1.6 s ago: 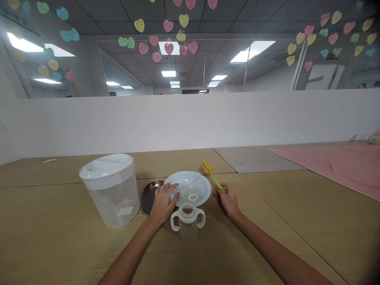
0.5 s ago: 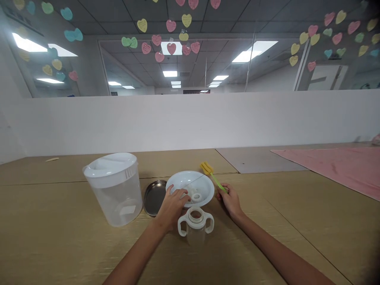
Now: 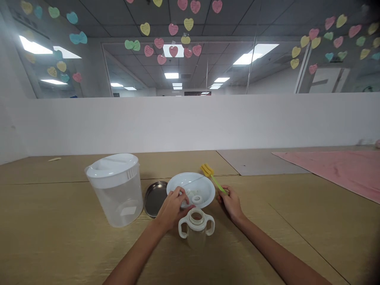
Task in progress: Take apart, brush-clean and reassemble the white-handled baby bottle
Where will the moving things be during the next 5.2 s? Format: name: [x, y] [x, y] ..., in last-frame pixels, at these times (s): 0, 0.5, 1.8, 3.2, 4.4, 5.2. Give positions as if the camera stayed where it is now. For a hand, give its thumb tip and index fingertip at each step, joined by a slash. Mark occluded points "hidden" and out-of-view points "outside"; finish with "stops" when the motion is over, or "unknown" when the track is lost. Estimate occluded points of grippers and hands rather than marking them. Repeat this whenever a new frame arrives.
yellow sponge brush with green handle: [213, 177] [212, 177] [214, 172] [196, 184] stops
weighted straw with translucent disc top: [185, 201] [177, 192] [180, 192] [180, 191] [160, 183] [162, 196]
left hand: [191, 206]/[188, 203] [186, 195]/[181, 185] [187, 191]/[184, 190] [186, 193]/[184, 188] [161, 177]/[158, 175] [159, 194]/[163, 192]
right hand: [219, 190]/[218, 189] [219, 190]/[219, 189] [224, 185]/[220, 187] [212, 199]/[210, 197] [213, 196]/[208, 190] [214, 196]/[208, 191]

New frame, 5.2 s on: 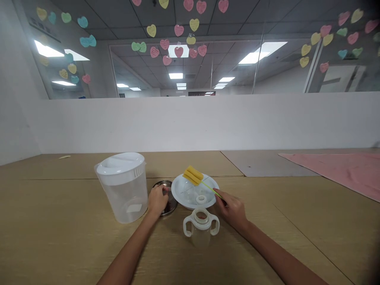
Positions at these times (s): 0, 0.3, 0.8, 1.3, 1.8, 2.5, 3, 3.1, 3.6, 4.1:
yellow sponge brush with green handle: [201, 181] [202, 181] [201, 182] [201, 184] [199, 189] [197, 198] [198, 190] stops
clear plastic bottle cap: [188, 194] [188, 194] [185, 196] [179, 187] [177, 188] [183, 195] [176, 184] [174, 183] [165, 182] [164, 185]
left hand: [164, 193]/[168, 191] [179, 187]/[181, 184] [190, 196]/[186, 203] [186, 189]/[179, 182] [177, 189]/[180, 179] [184, 194]/[186, 183] [180, 185]/[174, 176] [178, 184]/[171, 175] [166, 184]/[169, 175] [164, 189]/[167, 179]
right hand: [218, 197]/[213, 191] [219, 197]/[213, 191] [218, 197]/[214, 191] [218, 198]/[213, 193] [218, 200]/[213, 195] [218, 205]/[211, 201] [217, 202]/[212, 197] stops

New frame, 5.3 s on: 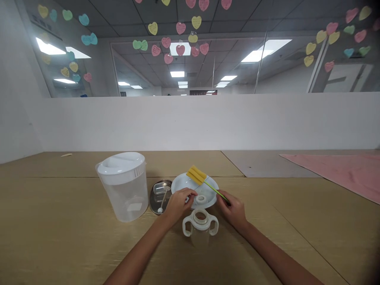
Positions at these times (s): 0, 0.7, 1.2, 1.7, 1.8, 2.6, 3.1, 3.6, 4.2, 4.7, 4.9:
yellow sponge brush with green handle: [204, 180] [205, 182] [205, 180] [204, 187] stops
clear silicone nipple: hidden [199, 193] [185, 188] [179, 191] [175, 189] [165, 188] hidden hidden hidden hidden hidden
left hand: [192, 196]/[196, 196] [198, 194]/[201, 190] [190, 188]/[188, 183] [182, 190]/[181, 184] [177, 189]/[178, 183] [166, 192]/[165, 191] [169, 195]/[169, 186] [184, 195]/[190, 194] [191, 199]/[197, 196] [191, 199]/[194, 199] [190, 198]/[190, 201]

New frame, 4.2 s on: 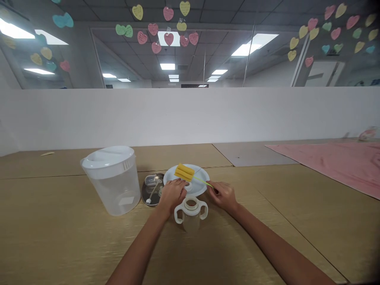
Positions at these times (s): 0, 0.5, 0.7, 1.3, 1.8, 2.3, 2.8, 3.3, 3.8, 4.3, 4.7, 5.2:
white screw collar ring: [186, 187] [185, 187] [184, 188] [182, 186] [170, 177] [175, 178] [172, 179] [162, 182] [161, 182] [160, 183] [162, 185] [162, 185]
left hand: [183, 188]/[189, 185] [182, 188]/[186, 188] [182, 187]/[182, 190] [182, 184]/[181, 190] [168, 174]/[172, 180] [176, 178]/[177, 181] [173, 179]/[173, 182] [163, 181]/[159, 182] [158, 183]/[155, 184] [160, 183]/[158, 186] [163, 187]/[161, 186] [165, 187]/[163, 184]

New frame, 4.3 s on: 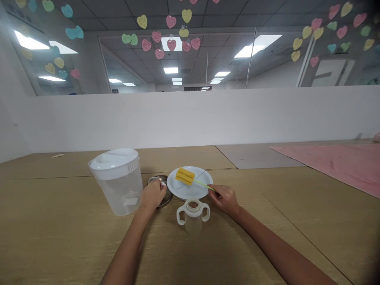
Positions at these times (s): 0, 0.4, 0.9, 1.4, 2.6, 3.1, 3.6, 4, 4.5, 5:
yellow sponge brush with green handle: [194, 180] [194, 180] [194, 180] [194, 181] [205, 169] [199, 177] [198, 182] [196, 187] [193, 190] [194, 181]
clear baby bottle with white handles: [194, 215] [194, 215] [194, 215] [194, 215] [191, 197] [165, 180] [167, 179] [175, 182] [184, 188] [174, 179]
white screw collar ring: [163, 184] [165, 187] [165, 187] [166, 189] [165, 193] stops
left hand: [163, 185]/[161, 188] [166, 189]/[164, 188] [168, 189]/[166, 186] [166, 190]/[165, 179] [199, 202]/[191, 187] [172, 182]/[163, 171] [170, 182]/[167, 171] [172, 186]/[176, 176] [181, 191]/[186, 181] [172, 183]/[175, 172]
right hand: [211, 190]/[208, 188] [211, 190]/[208, 188] [211, 190]/[208, 188] [211, 190]/[208, 188] [218, 184]/[214, 181] [215, 188]/[212, 187] [216, 189]/[213, 188] [215, 193]/[212, 191] [210, 196]/[208, 195] [215, 188]/[216, 189]

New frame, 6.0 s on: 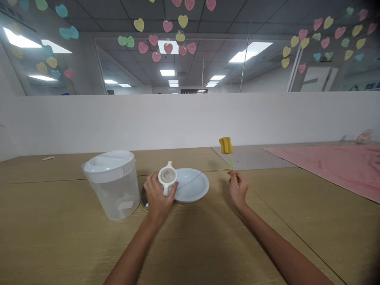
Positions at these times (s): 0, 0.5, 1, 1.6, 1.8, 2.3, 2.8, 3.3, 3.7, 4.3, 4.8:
yellow sponge brush with green handle: [214, 178] [222, 176] [216, 177] [215, 176] stops
clear baby bottle with white handles: [166, 181] [197, 207] [205, 216] [204, 213] stops
left hand: [175, 183]/[162, 172] [205, 217]/[200, 197] [210, 230]/[206, 204] [209, 229]/[204, 200] stops

